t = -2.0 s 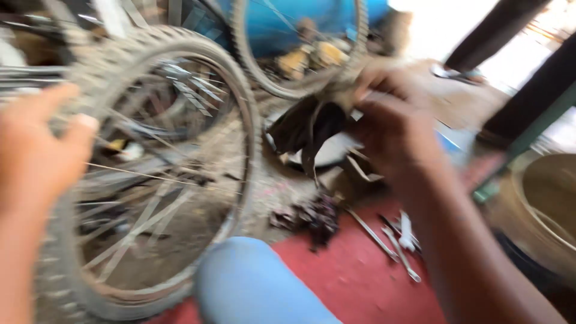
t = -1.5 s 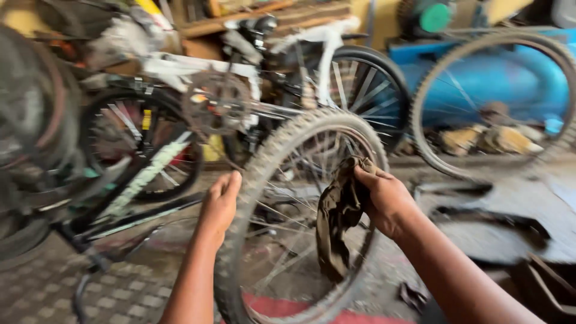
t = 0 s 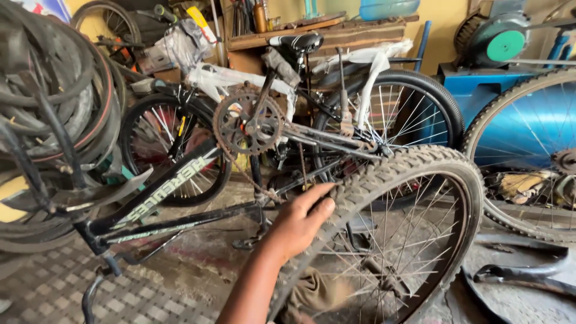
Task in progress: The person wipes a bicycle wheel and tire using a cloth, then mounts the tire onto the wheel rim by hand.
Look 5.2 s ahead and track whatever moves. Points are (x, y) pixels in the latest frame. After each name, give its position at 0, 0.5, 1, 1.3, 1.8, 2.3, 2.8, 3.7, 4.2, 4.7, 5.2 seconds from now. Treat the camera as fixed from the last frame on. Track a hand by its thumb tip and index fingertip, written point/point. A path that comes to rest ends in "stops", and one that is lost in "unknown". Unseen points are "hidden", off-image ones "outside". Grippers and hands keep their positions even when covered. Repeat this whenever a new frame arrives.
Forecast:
bicycle wheel with dusty knobby tire: (376, 259) (387, 276) (385, 272) (370, 274) (364, 278) (364, 280) (370, 275) (368, 262) (353, 291) (358, 280) (355, 272)
dirty brown cloth: (311, 290) (335, 276) (319, 281) (410, 198) (401, 203) hidden hidden (303, 278) (327, 257) (354, 232) (385, 204)
left hand: (334, 201)/(335, 185) (343, 204)/(340, 185) (347, 186)/(344, 172) (318, 188)/(334, 179) (340, 204)/(343, 182) (351, 212)/(347, 182) (360, 208)/(355, 179) (356, 176)/(352, 161) (299, 204)/(320, 196) (303, 220)/(319, 211) (329, 202)/(345, 210)
right hand: (287, 265)/(271, 263) (311, 304)/(303, 292) (293, 313)/(297, 300) (409, 201)/(405, 181) (395, 200)/(384, 203) (401, 202)/(406, 195) (435, 195)/(420, 181) (280, 304)/(271, 280) (420, 186)/(405, 176) (445, 183)/(418, 171) (394, 209)/(375, 194)

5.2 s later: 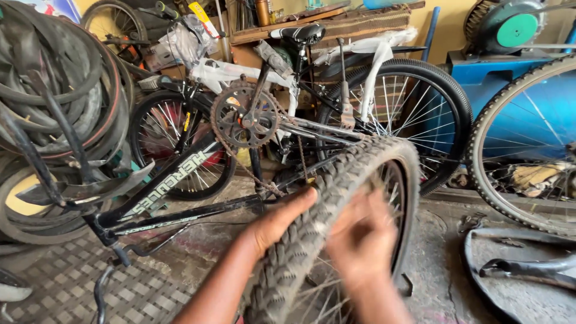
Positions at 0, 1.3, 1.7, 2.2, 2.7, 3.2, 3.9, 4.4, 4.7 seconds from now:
bicycle wheel with dusty knobby tire: (337, 261) (342, 257) (335, 250) (335, 254) (341, 257) (336, 257) (342, 255) (352, 254) (339, 245)
dirty brown cloth: (367, 193) hidden hidden (348, 242) (327, 249) (324, 261) (361, 218) (353, 240) (310, 293)
left hand: (311, 192)/(330, 201) (323, 182)/(342, 189) (311, 172)/(330, 190) (309, 174)/(329, 182) (324, 174)/(343, 185) (313, 174)/(333, 180) (327, 176)/(342, 180) (341, 160)/(359, 176) (313, 151)/(323, 182)
right hand: (376, 198)/(358, 184) (396, 173)/(367, 162) (315, 235)/(298, 230) (392, 222)/(374, 218) (338, 225)/(341, 218) (314, 263)/(323, 244) (382, 169)/(366, 167) (320, 249)/(296, 242) (276, 313)/(265, 293)

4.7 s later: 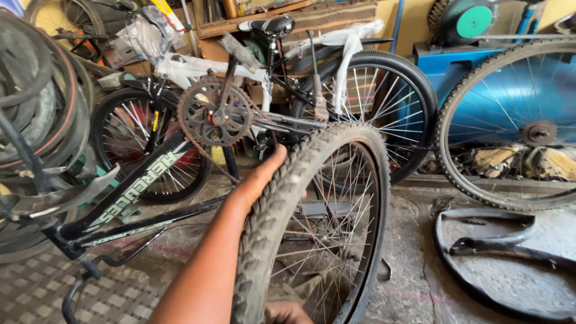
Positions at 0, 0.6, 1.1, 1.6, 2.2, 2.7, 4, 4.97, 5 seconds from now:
bicycle wheel with dusty knobby tire: (315, 241) (319, 242) (323, 254) (326, 236) (328, 243) (337, 251) (358, 255) (339, 254) (340, 251)
dirty brown cloth: (288, 293) (349, 175) (330, 249) (347, 209) (369, 159) (322, 268) outside (397, 219) (393, 226)
left hand: (283, 148)/(296, 179) (268, 219)/(300, 246) (271, 211)/(283, 216) (255, 195)/(285, 221) (264, 203)/(290, 217) (270, 204)/(282, 219) (298, 191)/(312, 212) (288, 181)/(294, 209) (288, 180)/(294, 208)
right hand: (254, 318)/(243, 298) (364, 156)/(348, 146) (294, 279)/(281, 255) (273, 279)/(270, 256) (379, 141)/(361, 141) (283, 270)/(271, 265) outside (420, 191)/(421, 163) (414, 199)/(415, 170)

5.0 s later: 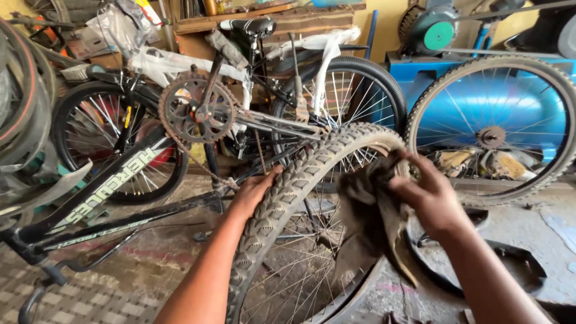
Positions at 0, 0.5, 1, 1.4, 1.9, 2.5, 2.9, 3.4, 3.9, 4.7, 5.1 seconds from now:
bicycle wheel with dusty knobby tire: (321, 236) (318, 231) (315, 232) (327, 228) (330, 232) (322, 229) (337, 233) (328, 228) (328, 220) (317, 237) (310, 230)
dirty brown cloth: (371, 212) (346, 182) (332, 177) (309, 224) (312, 223) (338, 203) (357, 189) hidden hidden hidden (280, 240)
left hand: (273, 168)/(278, 196) (277, 163)/(280, 190) (280, 169)/(283, 189) (284, 173)/(290, 179) (294, 170)/(298, 184) (268, 151)/(280, 179) (275, 212)/(297, 227) (270, 202)/(282, 217) (263, 200)/(277, 216) (261, 196)/(266, 193) (254, 190)/(257, 196)
right hand: (390, 186)/(391, 161) (347, 198)/(345, 187) (354, 157)/(338, 150) (331, 195)/(306, 185) (334, 188)/(311, 188) (265, 255)/(263, 245) (383, 139)/(362, 139) (281, 260)/(279, 241) (305, 203)/(303, 194) (230, 305)/(228, 276) (282, 205)/(283, 198)

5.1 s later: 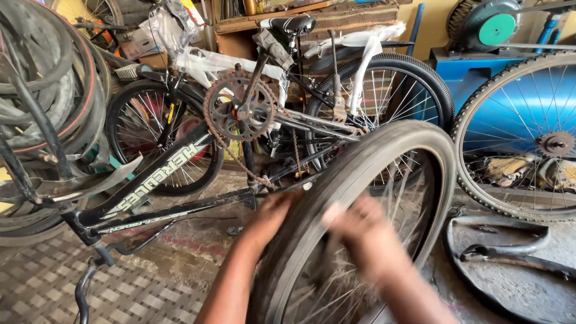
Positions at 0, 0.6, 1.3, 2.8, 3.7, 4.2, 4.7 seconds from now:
bicycle wheel with dusty knobby tire: (356, 243) (346, 254) (351, 242) (346, 239) (325, 247) (328, 247) (328, 252)
dirty brown cloth: (326, 252) (367, 203) (320, 261) (373, 216) (346, 222) (361, 248) (373, 269)
left hand: (296, 197)/(297, 202) (285, 215)/(293, 209) (290, 202)/(300, 202) (292, 195)/(299, 193) (265, 204)/(271, 196) (268, 201)/(273, 195) (268, 189)/(289, 195)
right hand: (330, 216)/(329, 207) (394, 167)/(377, 174) (315, 238)/(313, 234) (394, 202)/(385, 208) (362, 199)/(359, 191) (296, 286)/(295, 286) (382, 251)/(386, 249)

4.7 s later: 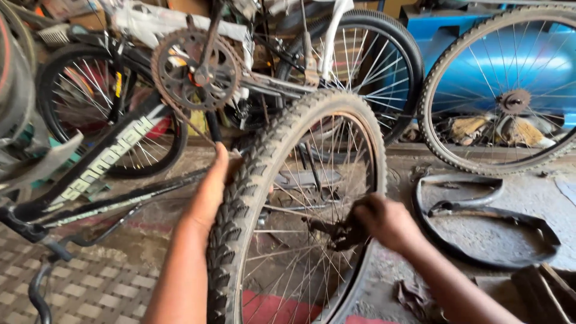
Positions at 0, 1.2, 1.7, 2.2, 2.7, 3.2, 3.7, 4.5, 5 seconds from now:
bicycle wheel with dusty knobby tire: (301, 221) (326, 228) (323, 224) (317, 220) (300, 223) (291, 222) (293, 224) (308, 227) (298, 220)
dirty brown cloth: (349, 232) (359, 281) (366, 270) (337, 252) (328, 248) (374, 223) (333, 238) (358, 256) (351, 244)
left hand: (229, 157)/(256, 164) (326, 245)/(333, 192) (253, 199)/(249, 165) (268, 179)/(250, 148) (272, 176)/(244, 155) (256, 175)/(229, 157) (265, 180)/(237, 160) (293, 186)/(265, 164) (271, 177)/(251, 169)
right hand: (357, 213)/(361, 211) (353, 256)/(354, 260) (369, 222)/(370, 223) (340, 250)/(350, 229) (347, 236)/(341, 232) (386, 202)/(378, 188) (336, 242)/(341, 237) (350, 225)/(334, 216) (391, 173)/(401, 152)

